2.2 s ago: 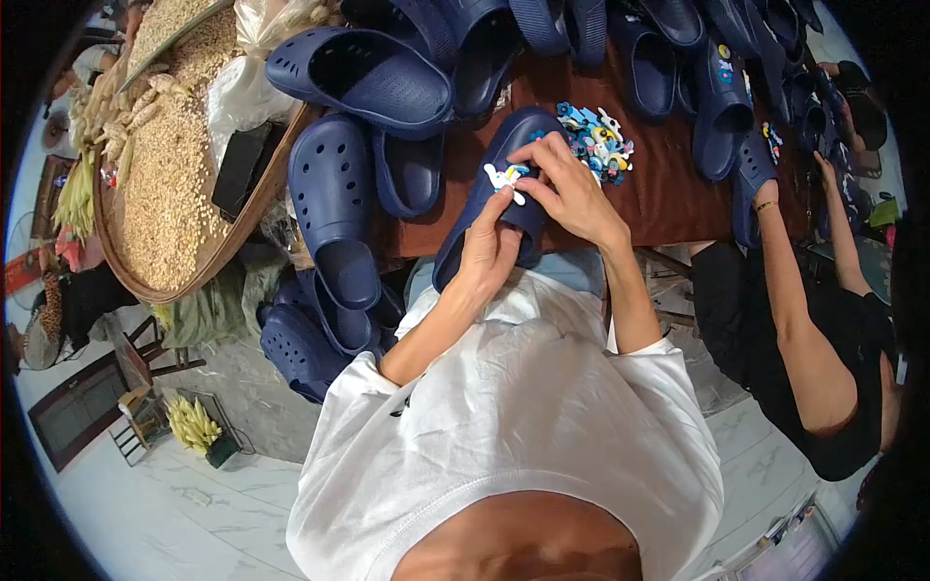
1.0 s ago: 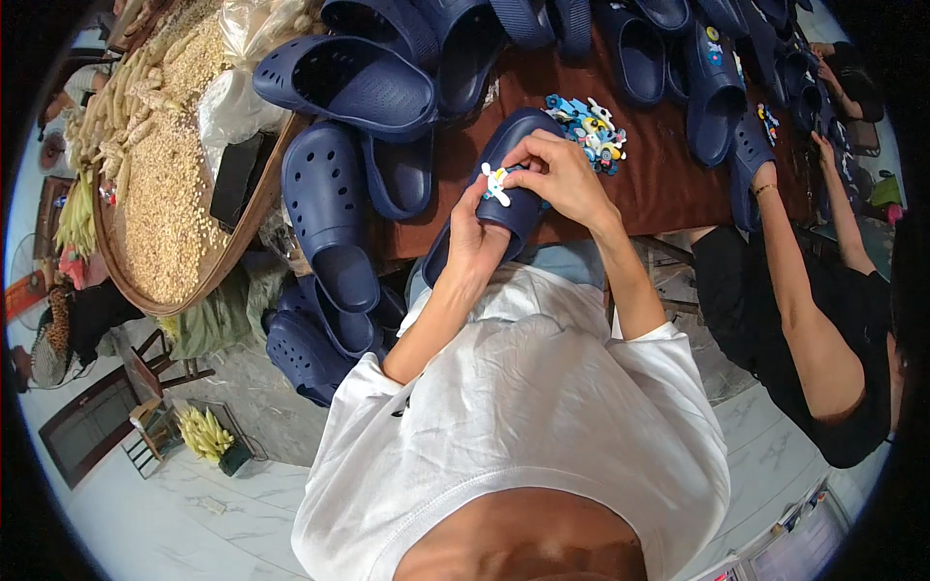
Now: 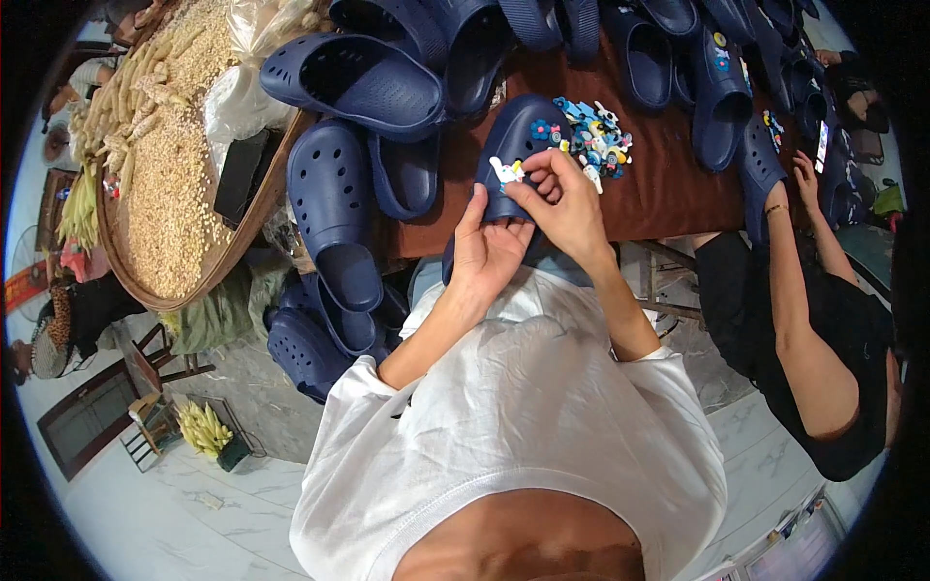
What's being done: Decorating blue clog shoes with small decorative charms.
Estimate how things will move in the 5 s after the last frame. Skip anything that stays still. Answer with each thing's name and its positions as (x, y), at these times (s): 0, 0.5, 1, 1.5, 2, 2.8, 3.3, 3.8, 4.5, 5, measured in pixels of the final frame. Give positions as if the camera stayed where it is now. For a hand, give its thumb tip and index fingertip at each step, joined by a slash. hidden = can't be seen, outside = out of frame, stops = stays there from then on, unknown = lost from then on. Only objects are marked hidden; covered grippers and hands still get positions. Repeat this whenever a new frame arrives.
navy blue clog: (511, 167) (501, 175) (509, 174) (500, 178) stops
white rabbit charm: (507, 171) (527, 180) (551, 162) (605, 128) hidden hidden hidden hidden hidden hidden
blue flower charm: (541, 129) (553, 134) (541, 132) (501, 126) (505, 120) (511, 126) (510, 124) stops
small pink and blue charm: (555, 135) (555, 135) (556, 135) (517, 128) stops
left hand: (480, 187)/(502, 179) (501, 195)/(519, 182) (484, 188)/(499, 178) (449, 179)/(473, 179) (537, 192)/(530, 183) (525, 178)/(527, 174) (524, 178)/(523, 180) (522, 172)/(520, 175) (516, 169)/(508, 167) (516, 169)/(510, 162)
right hand: (507, 190)/(531, 171) (512, 183)/(544, 167) (552, 162)/(557, 164) (605, 140)/(608, 132) (561, 191)/(560, 181) (538, 178)/(555, 183) (536, 174)/(557, 187) (530, 171)/(557, 188) (543, 169)/(552, 177) (570, 152)/(584, 145)

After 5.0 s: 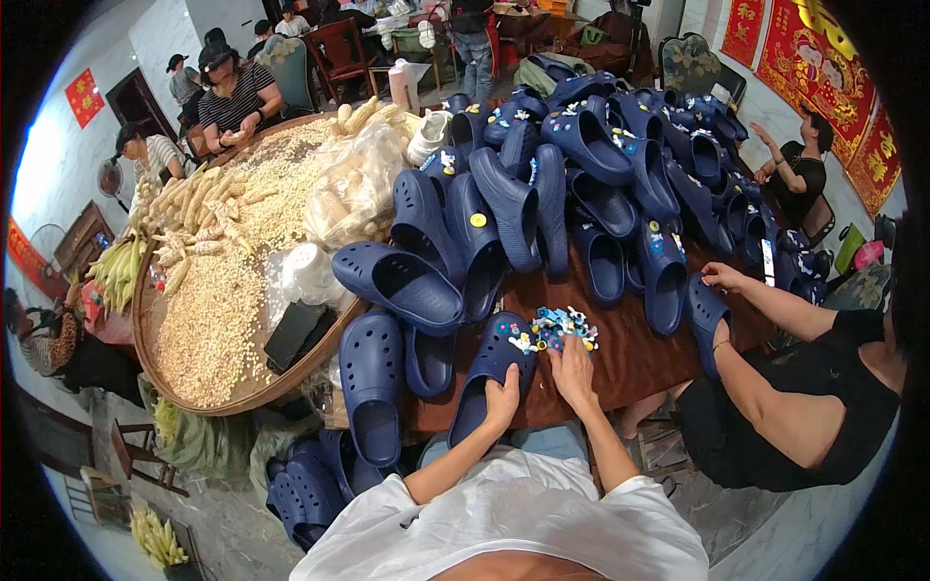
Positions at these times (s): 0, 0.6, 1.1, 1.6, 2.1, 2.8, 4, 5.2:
right hand: (552, 349)/(563, 342) (561, 347)/(564, 339) (536, 349)/(541, 340) (516, 333)/(522, 320) (507, 334)/(507, 322) (497, 335)/(515, 326) (541, 329)/(549, 319) (550, 330)/(547, 325)

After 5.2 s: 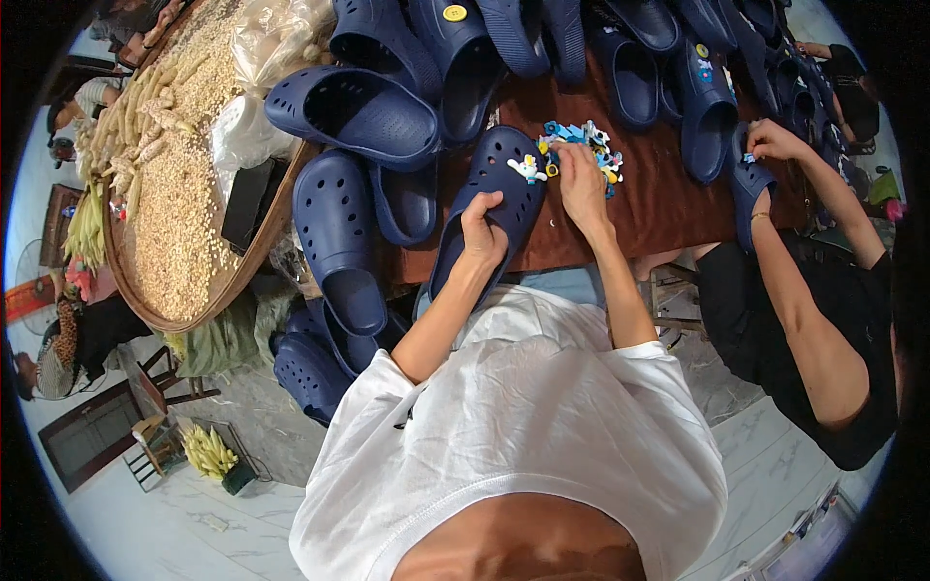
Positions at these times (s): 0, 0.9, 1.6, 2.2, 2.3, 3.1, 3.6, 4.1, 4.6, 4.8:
navy blue clog: (490, 203) (490, 205) (490, 203) (513, 178) (512, 170) (359, 27) (389, 18) (389, 23) (388, 45) (388, 45)
navy blue clog: (567, 36) (567, 36) (567, 36) (567, 36) (567, 36) (567, 36) (567, 36) outside outside outside
left hand: (494, 197)/(501, 180) (504, 213)/(512, 193) (509, 203)/(513, 191) (520, 210)/(522, 182) (518, 200)/(520, 168) (415, 141)/(369, 75) (396, 143)/(401, 97) (398, 148)/(400, 104) (432, 160)/(437, 120) (507, 190)/(519, 150)
right hand: (563, 152)/(559, 144) (525, 170)/(541, 145) (585, 147)/(597, 131) (539, 246)/(576, 202) (526, 262)/(565, 202) (398, 62)/(422, 30) (542, 66)/(543, 55) (554, 58)/(590, 37) (584, 62)/(613, 48) (590, 59)/(620, 47)

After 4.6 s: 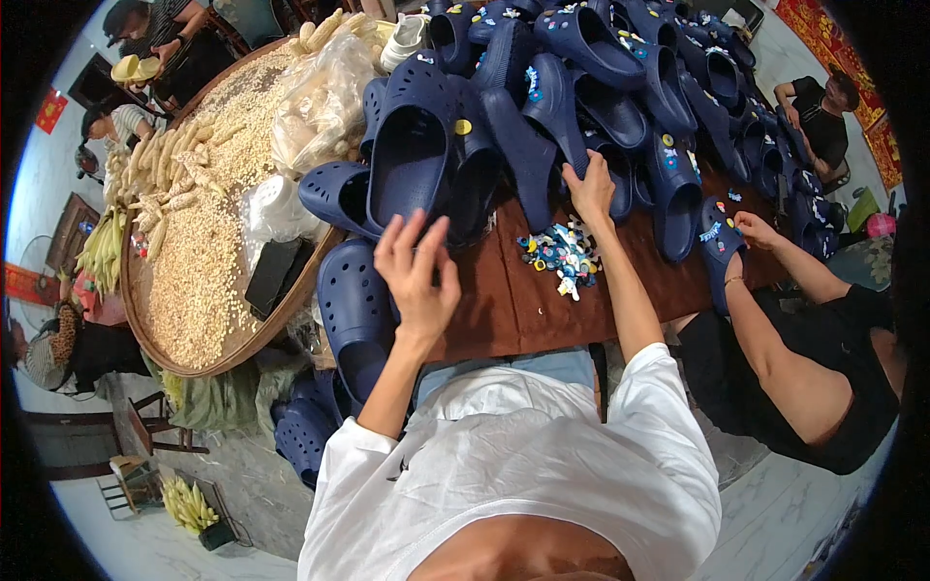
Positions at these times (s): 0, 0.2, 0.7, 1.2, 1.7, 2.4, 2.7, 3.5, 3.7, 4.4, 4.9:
navy blue clog: (558, 109) (559, 108) (574, 115) (576, 168) (519, 281) (492, 315) (493, 312) stops
navy blue clog: (520, 153) (520, 153) (516, 149) (524, 152) (522, 173) stops
blue flower charm: hidden hidden hidden (580, 137) (537, 257) (518, 298) (517, 299) (518, 298) hidden hidden hidden
blue Alice lettering charm: (532, 81) (531, 80) (545, 75) (567, 108) (525, 226) (513, 271) (514, 272) (513, 271) (516, 272) (513, 272) (516, 265)
blue flower charm: hidden hidden hidden (549, 95) (505, 213) (498, 254) stops
blue Alice lettering charm: hidden hidden hidden (537, 154) (485, 272) (467, 298) stops
left hand: (438, 256)/(444, 223) (499, 282)/(508, 247) (533, 249)/(536, 209) (526, 226)/(520, 185) (503, 313)/(482, 268) (469, 341)/(459, 306) (492, 357)/(493, 335) (500, 305)/(505, 304) (502, 309)/(508, 308) (501, 307)/(504, 305) (506, 307)/(507, 292)
right hand: (566, 165)/(591, 150) (570, 163)/(595, 149) (588, 169)/(615, 156) (599, 236)/(614, 221) (544, 352)/(554, 331) (549, 301)/(550, 287) (536, 262)/(534, 241) (519, 296)/(533, 296) (512, 300)/(528, 302) (550, 276)/(552, 272) (509, 275)/(535, 270)

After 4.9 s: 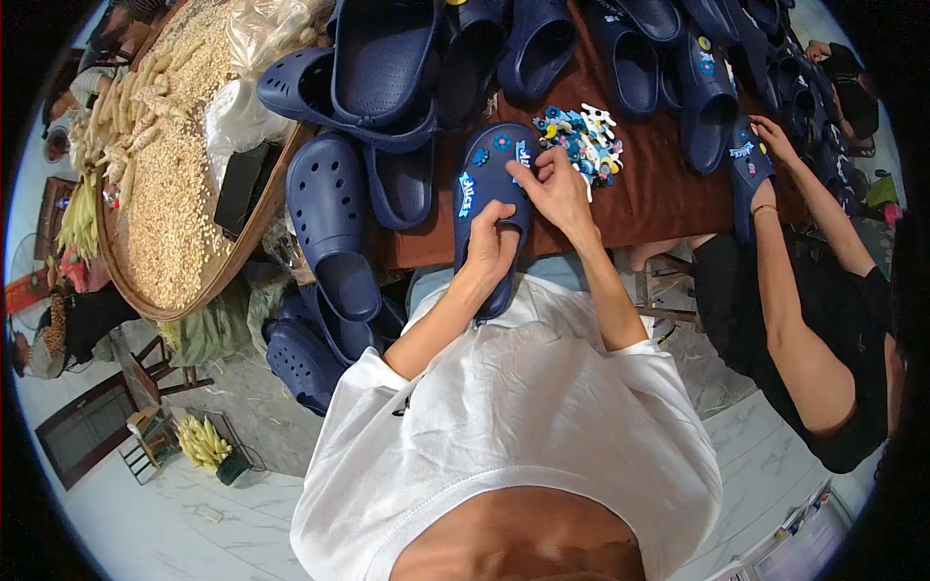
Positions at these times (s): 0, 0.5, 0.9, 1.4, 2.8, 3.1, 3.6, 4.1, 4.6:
navy blue clog: (493, 203) (494, 205) (494, 203) (475, 211) (473, 211) stops
blue Alice lettering charm: (522, 155) (532, 152) (547, 151) hidden hidden hidden hidden hidden hidden
left hand: (510, 205)/(510, 187) (512, 208)/(514, 199) (510, 205)/(510, 196) (494, 217)/(497, 203) (496, 219)/(495, 217) (502, 221)/(498, 223) (504, 229)/(507, 212) (507, 231)/(510, 219) (503, 219)/(507, 207)
right hand: (513, 167)/(544, 163) (521, 161)/(541, 162) (546, 162)/(555, 160) (537, 161)/(543, 138) (527, 159)/(534, 146) (491, 178)/(494, 150) (484, 173)/(503, 157) (487, 168)/(511, 156) (502, 159)/(511, 156)

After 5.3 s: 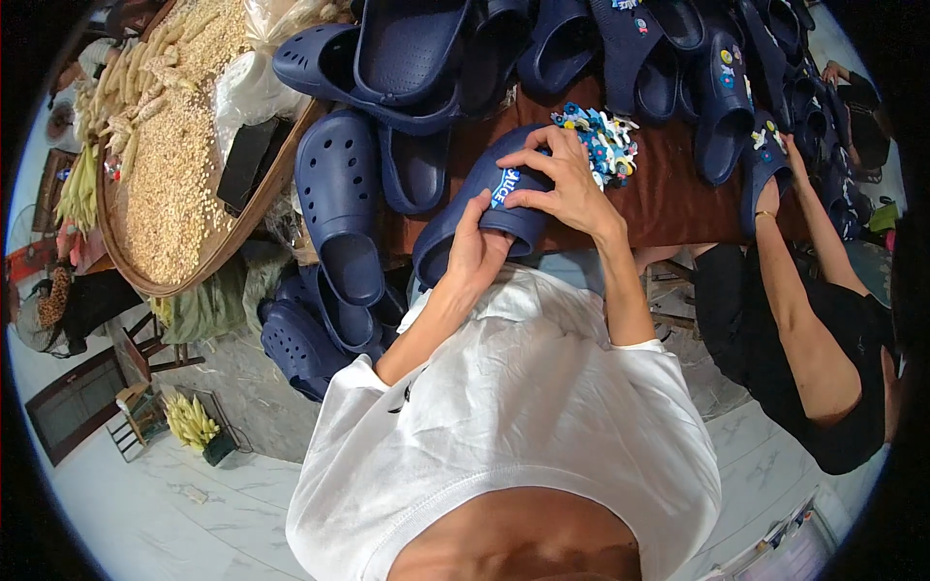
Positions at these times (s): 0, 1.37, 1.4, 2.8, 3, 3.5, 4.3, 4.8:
navy blue clog: (482, 203) (505, 200) (505, 194) outside outside (541, 12) stops
navy blue clog: hidden outside outside outside outside outside outside (630, 26)
blue Alice lettering charm: (504, 187) (544, 130) (555, 123) hidden hidden hidden hidden hidden
left hand: (481, 190)/(501, 181) (519, 204)/(520, 197) (515, 203)/(517, 195) (539, 206)/(545, 179) (525, 201)/(535, 179) (497, 169)/(502, 146) (503, 168)/(502, 148) (492, 164)/(497, 146)
right hand: (509, 203)/(509, 167) (552, 131)/(554, 136) (570, 125)/(568, 130) (572, 56)/(572, 45) (560, 34)/(568, 33) (610, 42)/(617, 31) outside (632, 141)/(657, 138)

